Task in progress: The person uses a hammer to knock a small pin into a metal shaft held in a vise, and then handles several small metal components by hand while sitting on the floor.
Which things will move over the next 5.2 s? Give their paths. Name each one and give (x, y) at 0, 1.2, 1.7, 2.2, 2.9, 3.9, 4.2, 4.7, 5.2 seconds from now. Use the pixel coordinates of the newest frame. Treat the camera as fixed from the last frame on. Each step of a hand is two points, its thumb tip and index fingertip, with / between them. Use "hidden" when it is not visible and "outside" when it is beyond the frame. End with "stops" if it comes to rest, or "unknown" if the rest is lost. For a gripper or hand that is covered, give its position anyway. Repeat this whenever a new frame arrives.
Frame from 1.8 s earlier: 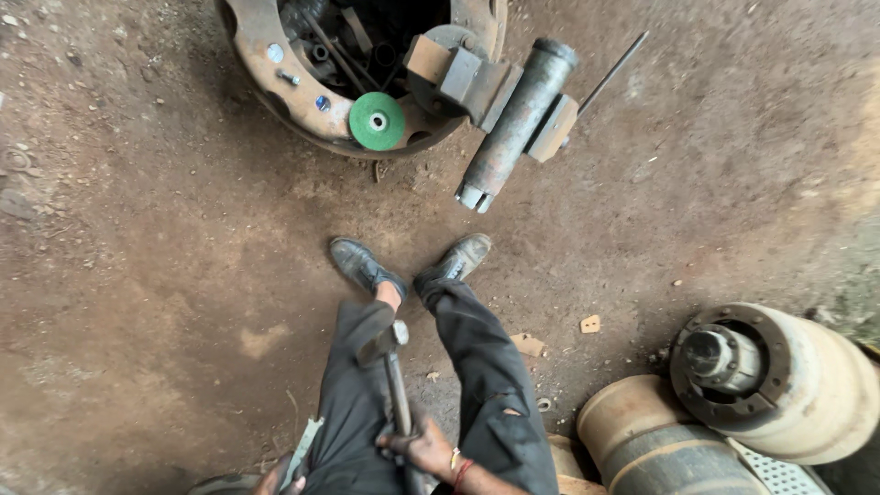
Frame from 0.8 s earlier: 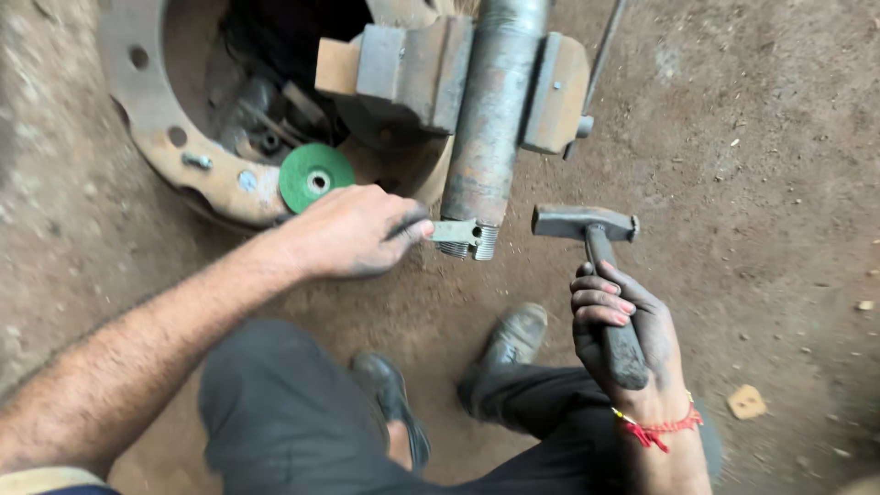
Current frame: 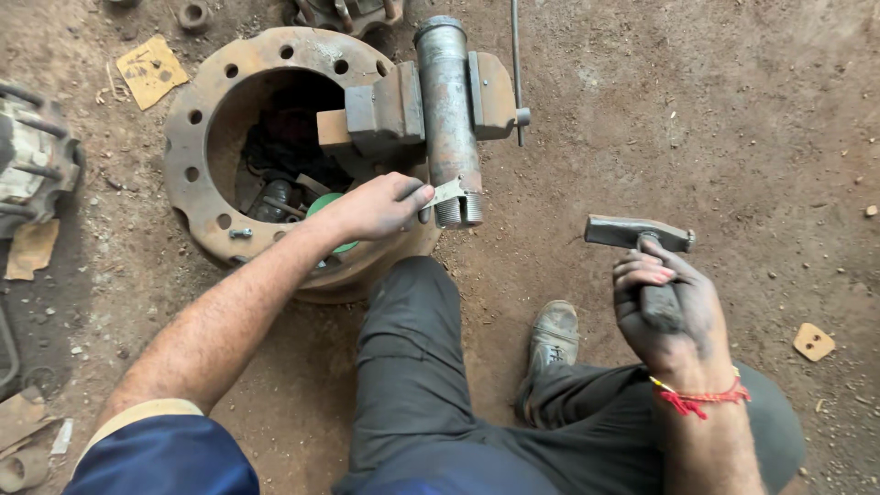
steel-headed hammer: (652, 256) (618, 222) (570, 224) (582, 239) (568, 257) (560, 277) stops
flat silver pin spanner: (432, 198) (421, 214) (423, 230) (423, 223) (412, 205) (423, 159) (436, 188) (443, 178) (444, 174)
left hand: (432, 191)/(419, 217) (419, 221)/(417, 203) (422, 235)/(418, 226) (423, 229)/(403, 223) (401, 202)/(378, 207) (418, 153)/(407, 153) (433, 183)/(419, 175) (442, 177)/(430, 147) (446, 173)/(437, 140)
right hand: (652, 238)/(659, 252) (566, 320)/(576, 297) (536, 307)/(547, 296) (537, 318)/(549, 311) (531, 311)/(539, 311) (529, 324)/(534, 323) (529, 323)/(534, 324) (527, 326)/(532, 327) (519, 327)/(531, 328)

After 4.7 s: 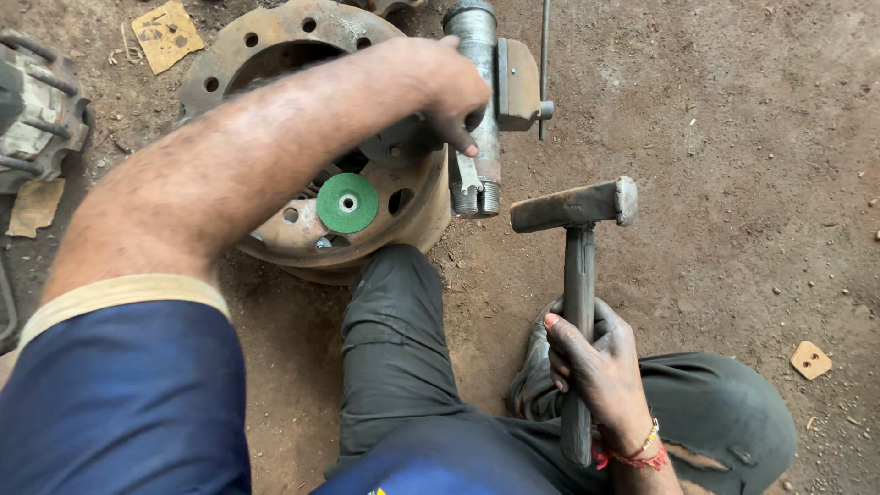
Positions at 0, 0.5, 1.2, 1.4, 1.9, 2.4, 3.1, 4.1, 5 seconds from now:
steel-headed hammer: (579, 272) (578, 267) (554, 252) (528, 242) (559, 247) (563, 248) (535, 236) (569, 302) (482, 335)
flat silver pin spanner: (465, 161) (465, 157) (461, 155) (465, 154) (466, 156) (468, 157) (472, 156) (500, 257) (479, 299)
left hand: (464, 160)/(452, 129) (468, 156)/(459, 122) (466, 152)/(444, 110) (469, 150)/(446, 114) (470, 153)/(446, 116) (471, 152)/(451, 118) (476, 152)/(460, 112) (480, 273)/(503, 282) (470, 301)/(495, 259)
right hand: (549, 317)/(554, 318) (540, 317)/(552, 319) (530, 303)/(538, 299) (514, 292)/(522, 286) (538, 291)/(551, 273) (539, 289)/(547, 280) (529, 288)/(533, 284) (554, 295)/(551, 299) (489, 278)/(495, 275)

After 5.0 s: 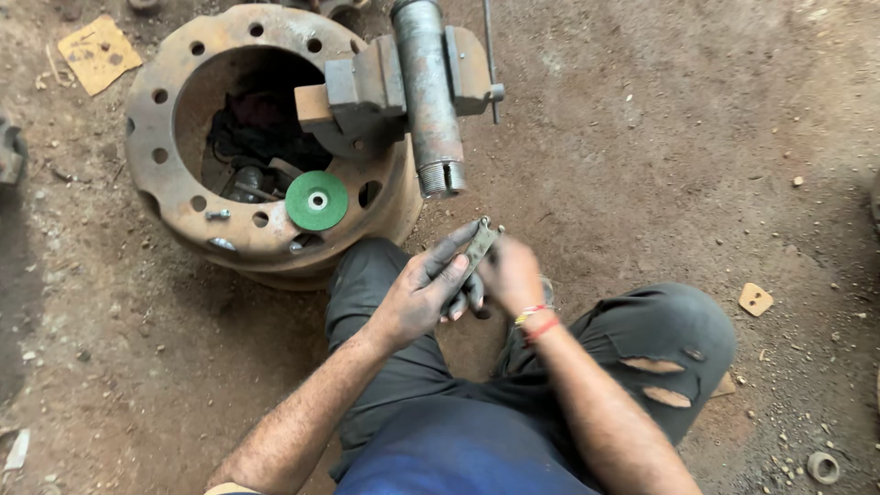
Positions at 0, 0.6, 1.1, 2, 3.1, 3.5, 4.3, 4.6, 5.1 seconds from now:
flat silver pin spanner: (472, 261) (459, 275) (457, 279) (457, 285) (456, 288) stops
left hand: (463, 262)/(480, 224) (458, 260)/(471, 227) (462, 262)/(472, 228) (454, 267)/(468, 233) stops
right hand: (476, 255)/(481, 252) (493, 241)/(496, 223) (493, 240)/(496, 226) (510, 233)/(499, 222) (502, 242)/(495, 230) stops

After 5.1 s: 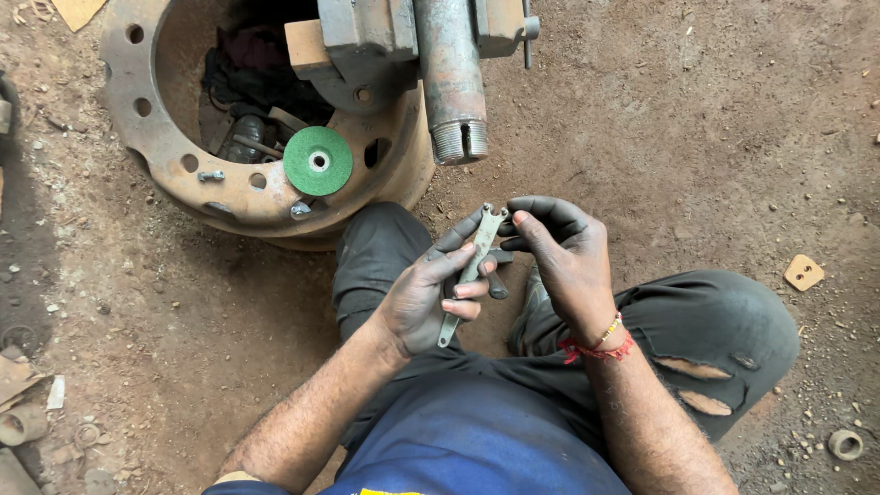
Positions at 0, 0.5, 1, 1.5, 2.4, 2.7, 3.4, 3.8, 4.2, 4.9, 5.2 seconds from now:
flat silver pin spanner: (470, 271) (469, 271) (469, 272) (467, 273) (475, 249) stops
left hand: (467, 248)/(485, 210) (465, 248)/(488, 213) (465, 248)/(480, 207) (467, 250)/(480, 209) (474, 259)/(477, 211) (479, 262)/(485, 224) stops
right hand: (520, 217)/(512, 205) (513, 222)/(509, 207) (509, 224)/(508, 207) (506, 222)/(510, 205) (505, 226)/(509, 210) (509, 224)/(511, 211) (509, 229)/(505, 220) (513, 224)/(507, 210) (504, 235)/(510, 221) stops

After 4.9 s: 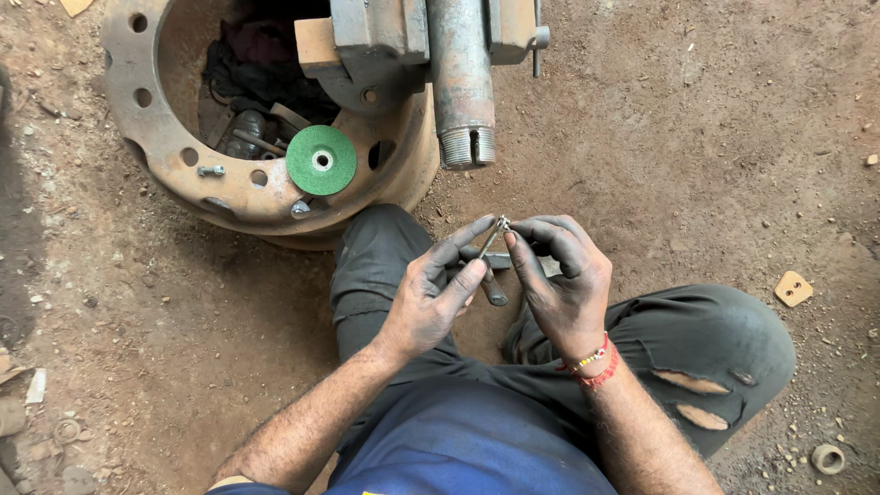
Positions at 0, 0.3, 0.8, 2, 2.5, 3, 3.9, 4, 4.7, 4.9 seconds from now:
steel-headed hammer: (491, 282) (491, 282) (491, 282) (491, 282) (491, 282) (491, 282) (491, 282) (491, 282) (510, 265) (504, 262)
flat silver pin spanner: (481, 254) (484, 255) (483, 253) (478, 257) (478, 252) (350, 256) (273, 216) (276, 213) (282, 215) (285, 209)
left hand: (483, 270)/(488, 222) (485, 270)/(493, 223) (484, 269)/(492, 221) (483, 268)/(493, 234) (476, 263)/(489, 226) (348, 242)/(351, 225) (281, 215)/(268, 201) (286, 214)/(277, 209) (287, 213)/(297, 216) (290, 211)/(300, 215)
right hand: (510, 239)/(518, 228) (511, 239)/(519, 227) (512, 234)/(518, 227) (517, 239)/(510, 236) (515, 238)/(508, 233) (482, 257)/(482, 250) (485, 269)/(490, 256) (498, 273)/(507, 254) (496, 265)/(500, 274) (491, 266)/(496, 272)

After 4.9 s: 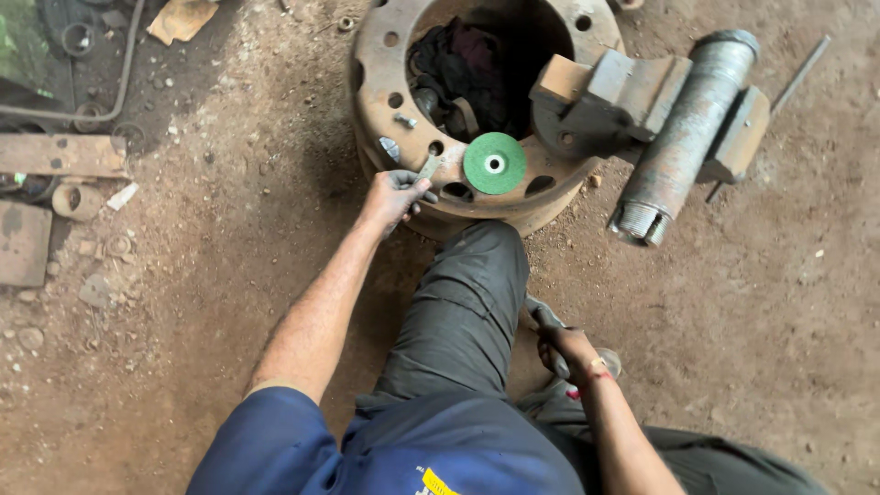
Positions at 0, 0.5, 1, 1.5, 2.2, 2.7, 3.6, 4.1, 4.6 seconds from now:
steel-headed hammer: (550, 330) (565, 265) (478, 196) (506, 188) (480, 183) (489, 191) (576, 352) (605, 359) hidden
flat silver pin spanner: (424, 176) (428, 182) (431, 184) (430, 187) (436, 187) (436, 185) (529, 272) (576, 314) (581, 325)
left hand: (428, 180)/(430, 189) (434, 188)/(435, 196) (437, 188)/(436, 195) (438, 189)/(437, 195) (441, 193)/(440, 194) (440, 192)/(438, 193) (529, 275)/(525, 301) (578, 320)/(565, 338) (582, 331)/(570, 339)
right hand: (538, 327)/(538, 334) (549, 311)/(551, 297) (477, 229)/(482, 217) (490, 231)/(501, 222) (489, 229)/(496, 218) (494, 225)/(499, 214) (564, 366)/(563, 354) (602, 327)/(623, 311) (610, 325)/(615, 324)

